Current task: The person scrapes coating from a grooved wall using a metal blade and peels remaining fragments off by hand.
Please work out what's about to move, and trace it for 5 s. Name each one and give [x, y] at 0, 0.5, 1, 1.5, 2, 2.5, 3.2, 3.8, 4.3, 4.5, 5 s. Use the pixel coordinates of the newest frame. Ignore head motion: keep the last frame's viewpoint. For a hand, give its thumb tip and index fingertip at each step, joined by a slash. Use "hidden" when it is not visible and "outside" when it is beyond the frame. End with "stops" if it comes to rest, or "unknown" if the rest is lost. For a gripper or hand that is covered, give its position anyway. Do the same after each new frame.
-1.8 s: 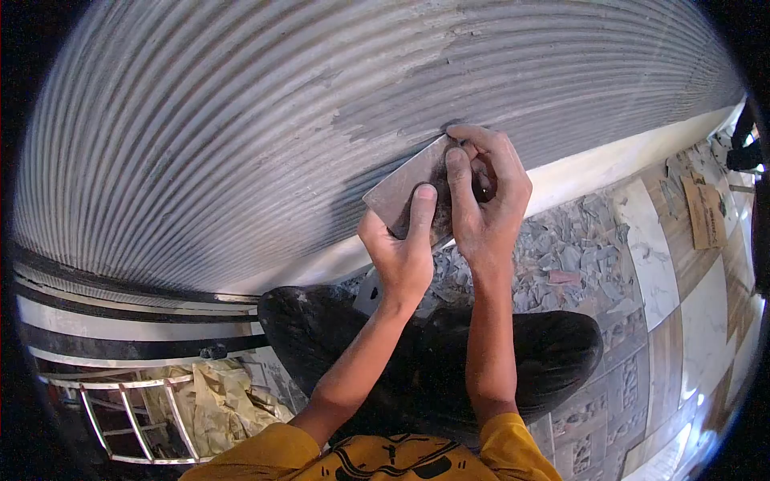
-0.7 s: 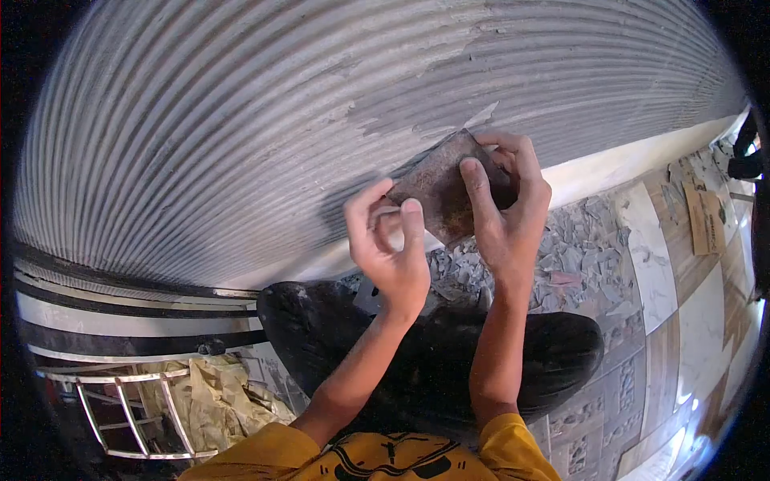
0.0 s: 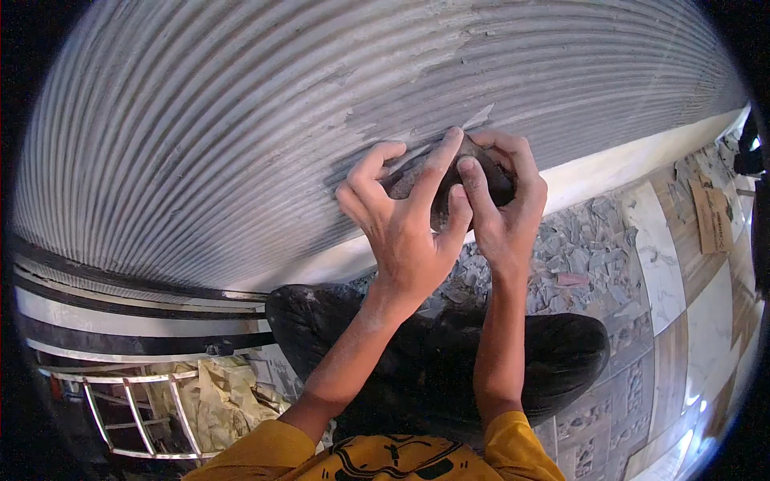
rusty metal scraper blade: [445, 183] [446, 191] [452, 179] [453, 191] [508, 207] [476, 216] [434, 180] [433, 172] [433, 173] [431, 173] [426, 173]
gray coating flake: [479, 117] [479, 117] [479, 117] [479, 117] [472, 120] [424, 244] hidden hidden hidden hidden hidden
left hand: [457, 191]/[451, 141] [450, 195]/[446, 146] [456, 188]/[457, 134] [443, 191]/[439, 141] [449, 140]/[460, 131] [403, 252]/[397, 249] [419, 202]/[408, 143] [415, 193]/[412, 143] [422, 194]/[408, 135] stops
right hand: [470, 161]/[480, 141] [474, 171]/[483, 152] [475, 155]/[485, 137] [480, 167]/[490, 149] [539, 183]/[547, 170] [496, 184]/[502, 168] [453, 145]/[451, 130] [448, 145]/[441, 133] [453, 144]/[447, 132] [450, 145]/[449, 132] [441, 143]/[435, 132]

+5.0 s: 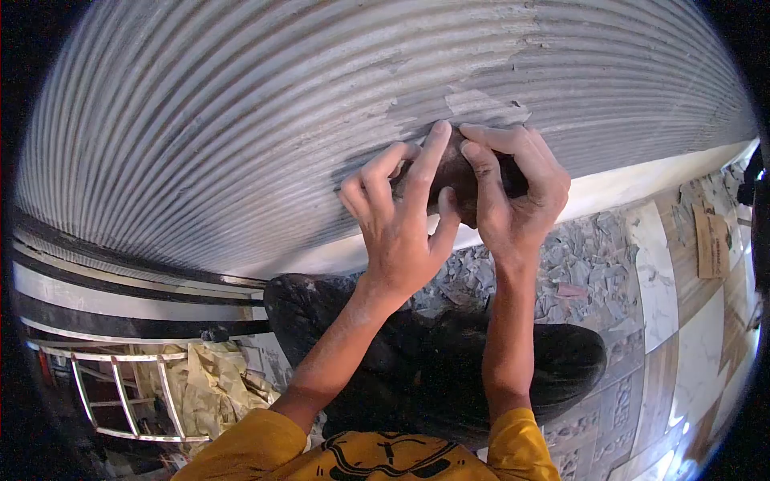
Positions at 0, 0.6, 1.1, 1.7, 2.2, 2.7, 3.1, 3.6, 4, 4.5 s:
rusty metal scraper blade: [460, 174] [461, 175] [458, 182] [467, 199] [495, 201] [475, 205] [464, 216] [502, 176] [629, 194] hidden
left hand: [445, 195]/[442, 131] [458, 195]/[442, 127] [455, 201]/[439, 135] [407, 181]/[387, 162] [438, 144]/[423, 145] [442, 183]/[427, 165] [448, 195]/[431, 181] [357, 158]/[372, 135] [371, 153]/[394, 119] [348, 191]/[359, 128]
right hand: [479, 146]/[475, 134] [485, 142]/[484, 132] [481, 152]/[479, 143] [486, 164]/[485, 153] [527, 163]/[529, 158] [495, 170]/[490, 152] [493, 221]/[495, 204] [521, 151]/[538, 115] [680, 155]/[685, 141] unknown

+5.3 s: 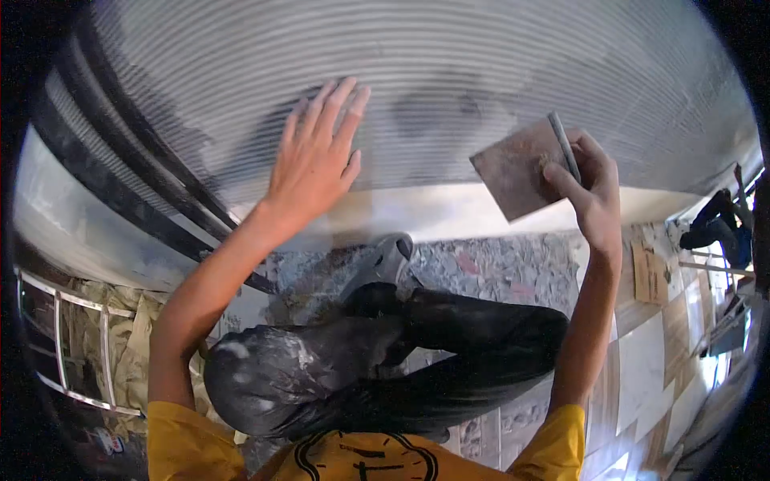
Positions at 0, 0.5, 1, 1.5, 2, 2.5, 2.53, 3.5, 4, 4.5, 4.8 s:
rusty metal scraper blade: [525, 168] [511, 105] [506, 106] [512, 98] [519, 107] [514, 106] [515, 105] [520, 104] stops
left hand: [353, 152]/[372, 97] [430, 155]/[457, 128] [444, 147]/[453, 122] [461, 155]/[469, 121] [459, 153]/[467, 120] [463, 150]/[462, 125] [464, 150]/[462, 125] [463, 153]/[463, 128] stops
right hand: [549, 169]/[548, 150] [532, 108]/[535, 96] [521, 119]/[542, 97] [518, 104]/[534, 73] [508, 110]/[529, 111] [508, 106]/[526, 106] [508, 106]/[525, 105] [517, 107]/[539, 96] [510, 111]/[529, 97] [517, 110]/[539, 102] [518, 110]/[539, 97]

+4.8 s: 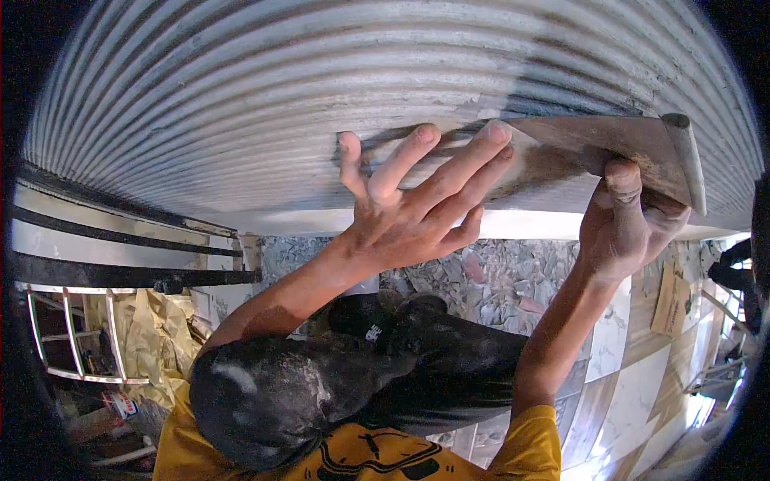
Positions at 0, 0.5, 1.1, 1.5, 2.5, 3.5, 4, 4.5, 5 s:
rusty metal scraper blade: [614, 149] [616, 160] [598, 176] [606, 176] [558, 187] [539, 189] [549, 203] [530, 187] [526, 176]
left hand: [484, 205]/[492, 160] [468, 218]/[487, 185] [462, 217]/[480, 186] [440, 184]/[441, 160] [425, 163]/[435, 133] [443, 176]/[461, 134] [422, 183]/[433, 137] [430, 176]/[437, 121] [431, 170]/[463, 136]
right hand: [609, 166]/[650, 134] [625, 184]/[654, 136] [589, 199]/[618, 165] [610, 198]/[640, 171] [566, 194]/[595, 179] [533, 192]/[549, 170] [545, 213]/[568, 190] [525, 188]/[545, 169] [521, 181]/[547, 161]

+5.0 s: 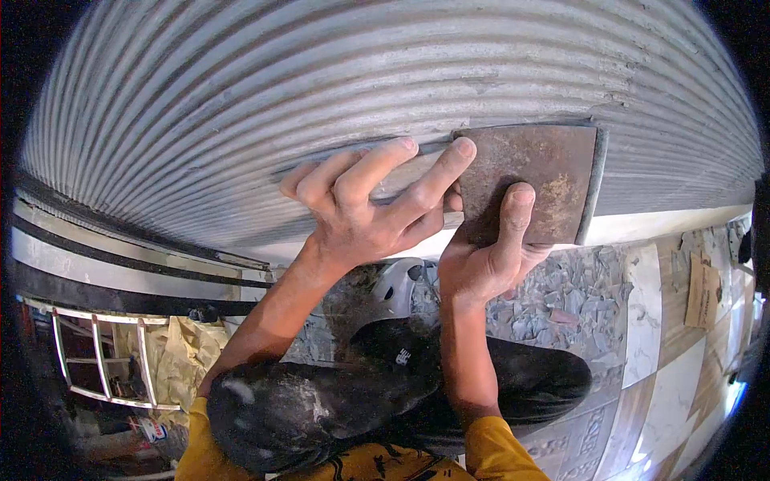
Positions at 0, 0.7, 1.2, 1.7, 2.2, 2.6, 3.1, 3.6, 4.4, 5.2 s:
rusty metal scraper blade: [528, 185] [536, 190] [576, 199] [578, 190] [586, 191] [588, 189] [609, 199] [587, 190] [610, 201] [629, 200]
left hand: [440, 191]/[462, 157] [431, 189]/[423, 142] [428, 187]/[447, 143] [427, 182]/[462, 142] [462, 177]/[494, 141] [470, 178]/[508, 149] [494, 182]/[521, 162] [473, 216]/[478, 198] [471, 220]/[474, 192] [472, 209]/[480, 174]
right hand: [523, 190]/[547, 168] [526, 196]/[557, 173] [572, 203]/[590, 181] [571, 194]/[590, 172] [579, 197]/[601, 176] [576, 187]/[610, 171] [601, 209]/[618, 183] [579, 191]/[620, 186] [597, 198]/[628, 201] [613, 194]/[637, 183]

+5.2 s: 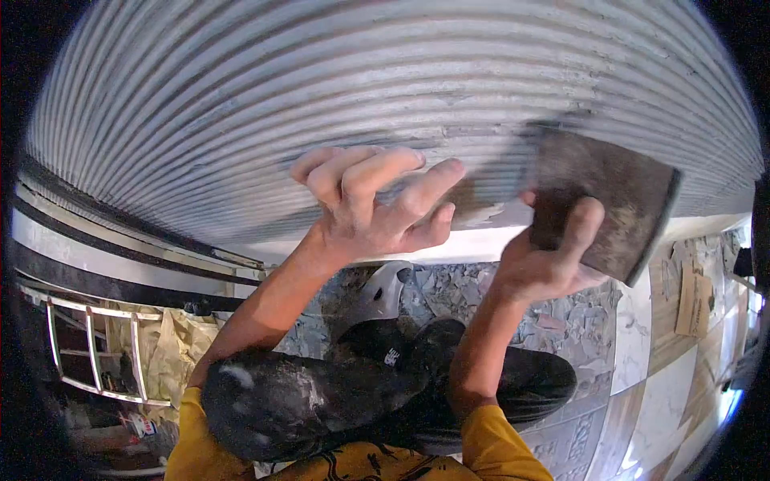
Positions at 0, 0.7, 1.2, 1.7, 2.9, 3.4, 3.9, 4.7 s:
rusty metal scraper blade: [600, 202] [662, 332] [535, 474] hidden [543, 466] [537, 468] hidden hidden
left hand: [447, 209]/[453, 177] [448, 193]/[462, 141] [487, 180]/[516, 137] [452, 168]/[517, 133] [422, 227]/[455, 173] [441, 234]/[489, 198] [419, 261]/[456, 220] [370, 288]/[372, 231]
right hand: [582, 196]/[610, 187] [646, 341]/[661, 337] [537, 474]/outside [548, 473]/outside [540, 471]/outside [539, 473]/[529, 477] unknown

